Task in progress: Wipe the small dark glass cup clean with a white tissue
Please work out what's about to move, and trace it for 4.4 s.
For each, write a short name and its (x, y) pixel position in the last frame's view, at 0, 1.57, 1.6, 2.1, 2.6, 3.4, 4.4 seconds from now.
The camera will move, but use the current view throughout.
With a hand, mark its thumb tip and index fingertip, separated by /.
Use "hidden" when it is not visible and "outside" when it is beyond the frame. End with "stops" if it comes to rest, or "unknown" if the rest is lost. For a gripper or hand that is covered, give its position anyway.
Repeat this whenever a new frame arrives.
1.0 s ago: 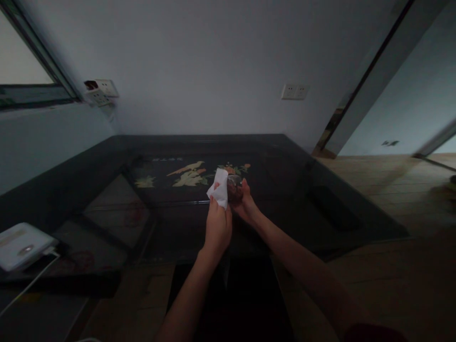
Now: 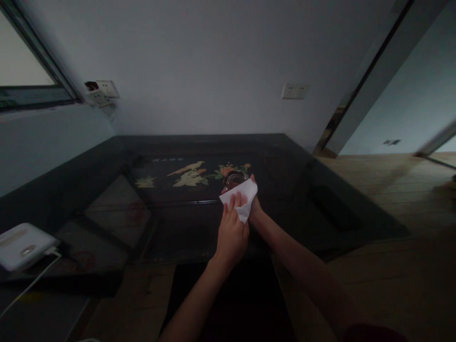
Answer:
white tissue: (240, 198) (227, 180) (229, 181) (229, 191) (236, 188) (235, 191) (230, 188)
left hand: (243, 221)/(246, 198) (230, 201)/(232, 180) (232, 202)/(233, 180) (233, 213)/(234, 190) (239, 211)/(241, 188) (238, 212)/(240, 190) (238, 209)/(238, 187)
right hand: (251, 174)/(231, 184) (241, 180)/(227, 182) (241, 180)/(227, 181) (247, 176)/(230, 181) (246, 178)/(231, 182) (244, 180)/(230, 184) (242, 178)/(228, 182)

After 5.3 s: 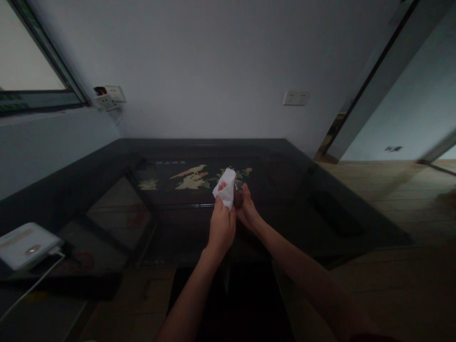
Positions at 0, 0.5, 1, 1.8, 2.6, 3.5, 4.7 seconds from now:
small dark glass cup: (237, 195) (239, 194) (237, 193) (234, 191) (229, 192) (273, 183) (269, 186)
white tissue: (225, 187) (227, 193) (235, 192) (219, 201) (210, 191) (230, 190) (239, 196)
left hand: (232, 208)/(232, 190) (235, 215)/(233, 194) (238, 214)/(240, 193) (227, 211)/(234, 213) (218, 200)/(219, 199) (226, 186)/(226, 187) (232, 188)/(232, 192)
right hand: (244, 183)/(228, 185) (244, 183)/(229, 189) (238, 188)/(229, 190) (241, 187)/(233, 189) (221, 204)/(232, 178) (266, 187)/(274, 174) (262, 191)/(270, 179)

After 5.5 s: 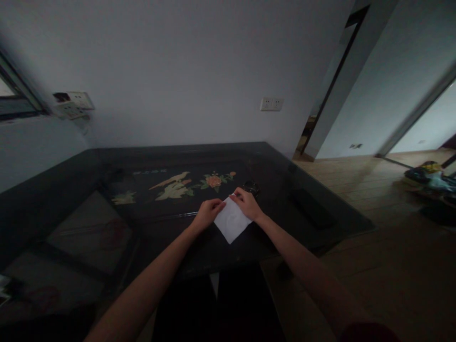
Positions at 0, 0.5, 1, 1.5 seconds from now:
white tissue: (232, 220) (254, 211) (258, 214) (258, 213)
left hand: (226, 204)/(224, 211) (229, 210)/(229, 206) (239, 223)/(247, 218) (243, 232)/(253, 225)
right hand: (229, 196)/(233, 200) (258, 191)/(260, 195) (264, 197)/(265, 199) (265, 200)/(267, 196)

